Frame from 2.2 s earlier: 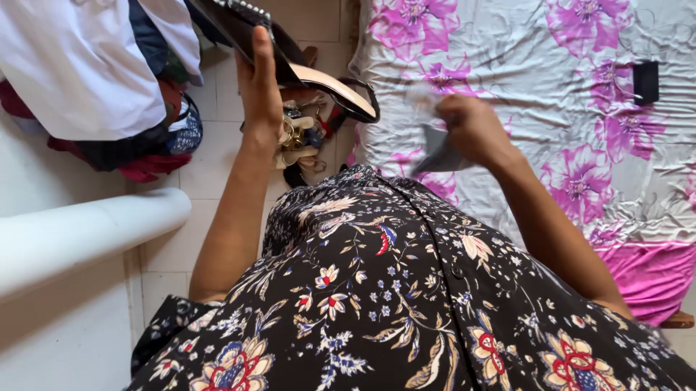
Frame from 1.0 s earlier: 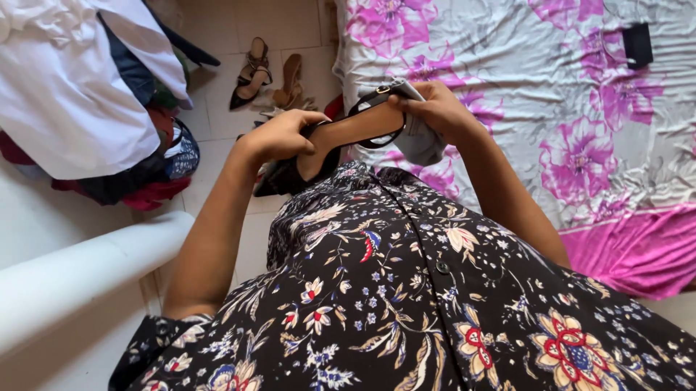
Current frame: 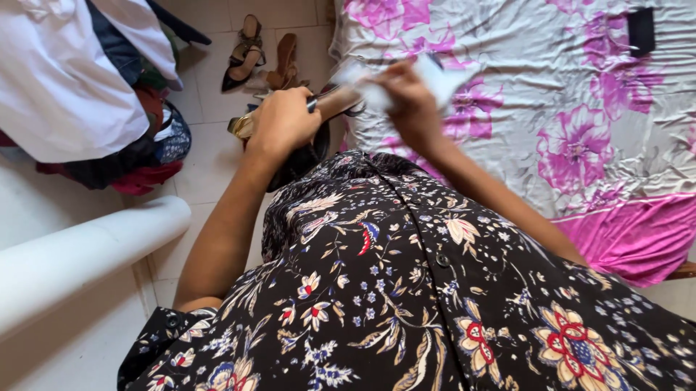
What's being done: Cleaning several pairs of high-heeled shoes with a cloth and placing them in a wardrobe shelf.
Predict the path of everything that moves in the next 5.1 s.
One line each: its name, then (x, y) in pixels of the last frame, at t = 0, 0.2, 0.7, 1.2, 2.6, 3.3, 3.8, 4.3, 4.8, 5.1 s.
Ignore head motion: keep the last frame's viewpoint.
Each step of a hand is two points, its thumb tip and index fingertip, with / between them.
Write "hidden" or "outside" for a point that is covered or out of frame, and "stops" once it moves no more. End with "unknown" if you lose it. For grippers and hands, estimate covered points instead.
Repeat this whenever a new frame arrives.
black pointed ankle-strap heel: (324, 109) (324, 101) (323, 114) (325, 113) (269, 115) (233, 95) (243, 108) (235, 84) (245, 83) (222, 124)
light blue-grey cloth: (430, 81) (379, 78) (383, 110) (379, 83) (322, 150) (202, 167) (282, 155) (289, 141) (267, 157) (219, 76)
left hand: (313, 114)/(311, 105) (319, 110)/(317, 92) (311, 126)/(309, 108) (308, 127)/(311, 108) (233, 89)/(238, 77) (242, 102)/(264, 117) (236, 95)/(274, 116) (220, 134)/(253, 97) (235, 126)/(250, 103) (204, 146)/(243, 116)
right hand: (382, 99)/(366, 78) (359, 102)/(341, 81) (370, 100)/(359, 82) (376, 94)/(371, 70) (317, 128)/(314, 138) (212, 177)/(203, 149) (256, 185)/(254, 168) (292, 155)/(291, 142) (275, 154)/(274, 142) (210, 101)/(220, 83)

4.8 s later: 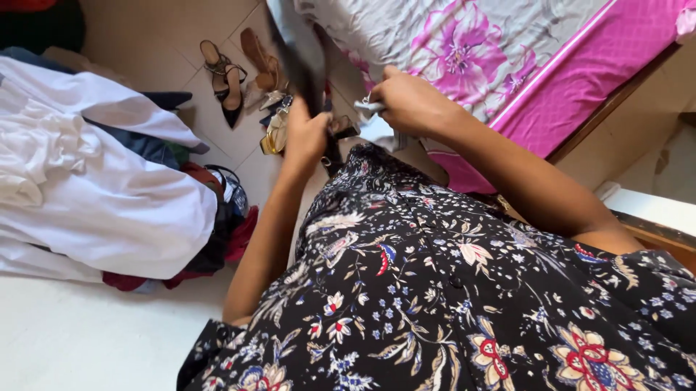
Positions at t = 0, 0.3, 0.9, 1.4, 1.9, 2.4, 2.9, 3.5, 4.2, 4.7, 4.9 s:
black pointed ankle-strap heel: (308, 74) (327, 118) (306, 73) (320, 108) (411, 85) (566, 224) (654, 382) outside outside outside (679, 320)
light blue-grey cloth: (377, 122) (331, 60) (376, 47) (392, 69) (404, 175) (506, 275) outside outside outside (620, 349) (604, 322)
left hand: (327, 120)/(322, 89) (334, 148)/(339, 99) (315, 142)/(318, 71) (318, 175)/(328, 130) (395, 150)/(404, 97) (498, 235)/(524, 211) (582, 365)/(618, 352) (638, 387)/(661, 385) outside (658, 312)/(686, 306) (647, 297)/(672, 287)
right hand: (385, 112)/(373, 104) (337, 90)/(335, 67) (384, 42)/(377, 37) (402, 44)/(401, 40) (416, 169)/(402, 153) (513, 287)/(520, 278) outside outside outside (631, 346)/(625, 341) (614, 321)/(609, 318)

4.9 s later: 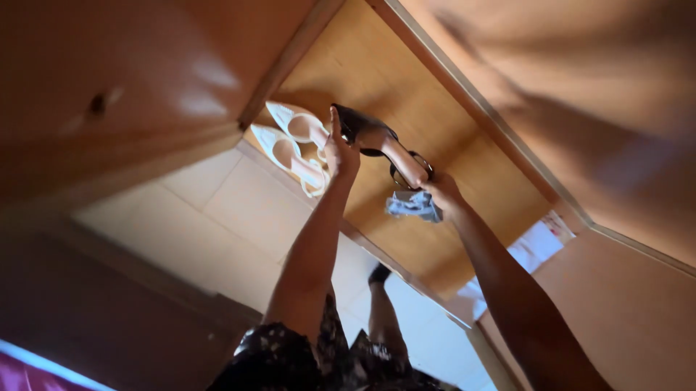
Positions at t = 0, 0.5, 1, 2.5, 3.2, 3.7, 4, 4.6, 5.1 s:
black pointed ankle-strap heel: (381, 143) (354, 79) (356, 81) (331, 335) hidden hidden hidden hidden hidden
light blue-grey cloth: (414, 205) (408, 174) (410, 176) outside outside outside outside outside outside
left hand: (359, 141)/(331, 106) (333, 92)/(311, 62) (337, 96)/(319, 63) outside outside outside outside outside outside
right hand: (417, 179)/(416, 177) (393, 125)/(399, 122) (398, 127)/(402, 120) outside outside outside outside outside outside

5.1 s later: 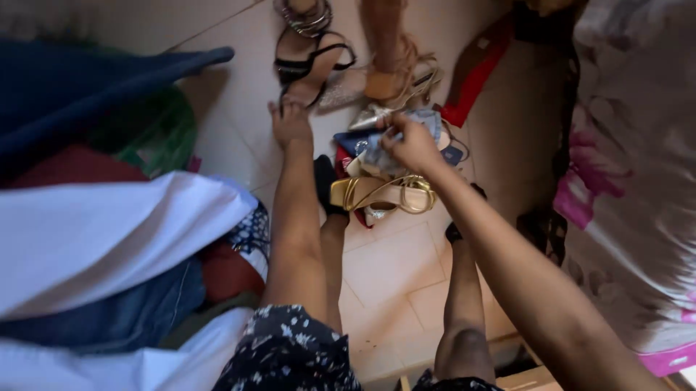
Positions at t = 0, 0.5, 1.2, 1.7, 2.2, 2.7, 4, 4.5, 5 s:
black pointed ankle-strap heel: (310, 76) (334, 113) outside outside outside outside (447, 384) (472, 386) (486, 385)
light blue-grey cloth: (405, 139) (422, 189) outside outside outside outside (501, 369) (521, 367) (541, 368)
left hand: (310, 115)/(309, 92) (357, 181)/(347, 151) outside outside outside outside (447, 350)/(453, 351) (433, 349)/(444, 334) (435, 347)/(422, 336)
right hand: (384, 140)/(384, 123) (416, 200)/(414, 178) outside outside outside outside outside/(489, 364) (528, 390)/(515, 366) (544, 390)/(530, 364)

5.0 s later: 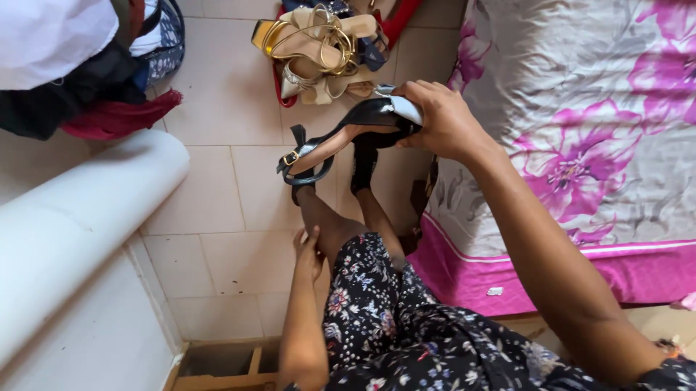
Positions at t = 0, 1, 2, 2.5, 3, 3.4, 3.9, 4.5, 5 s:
black pointed ankle-strap heel: (350, 130) (350, 106) (304, 153) (339, 130) (359, 138) (382, 135) (421, 210) outside hidden
light blue-grey cloth: (403, 108) (408, 88) (406, 52) (413, 73) (432, 81) (442, 95) (498, 175) outside hidden
left hand: (314, 229)/(304, 228) (389, 145)/(377, 120) (351, 166)/(359, 136) (370, 178)/(379, 146) (396, 182)/(411, 131) (412, 185)/(417, 153) (427, 285)/(463, 221) outside outside
right hand: (400, 147)/(396, 96) (403, 129)/(404, 75) (396, 111)/(371, 83) (451, 99)/(452, 67) (426, 87)/(417, 75) (478, 79)/(479, 60) (522, 195)/(521, 146) outside unknown

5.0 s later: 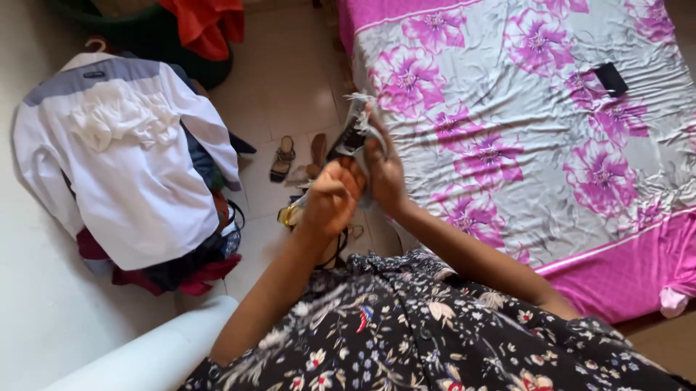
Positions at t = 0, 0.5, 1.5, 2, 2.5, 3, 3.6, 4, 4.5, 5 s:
black pointed ankle-strap heel: (346, 147) (329, 77) (357, 162) (360, 170) (368, 177) (392, 166) (421, 136) (422, 130) (415, 120) (427, 98)
light blue-grey cloth: (364, 122) (394, 154) (392, 95) (406, 141) (400, 155) (432, 143) (454, 121) (465, 122) (436, 153) (442, 126)
left hand: (347, 189)/(337, 184) (328, 114)/(331, 81) (400, 159)/(404, 154) (379, 194)/(387, 175) (393, 202)/(401, 178) (412, 197)/(423, 170) (446, 170)/(451, 138) (443, 168)/(453, 137) (414, 163)/(415, 141) (425, 128)/(430, 102)
right hand: (375, 140)/(371, 114) (427, 130)/(409, 119) (403, 117)/(388, 97) (409, 129)/(406, 126) (398, 148)/(393, 147) (422, 152)/(431, 119) (444, 124)/(450, 97) (453, 127)/(458, 94) (440, 142)/(421, 163) (460, 81)/(446, 74)

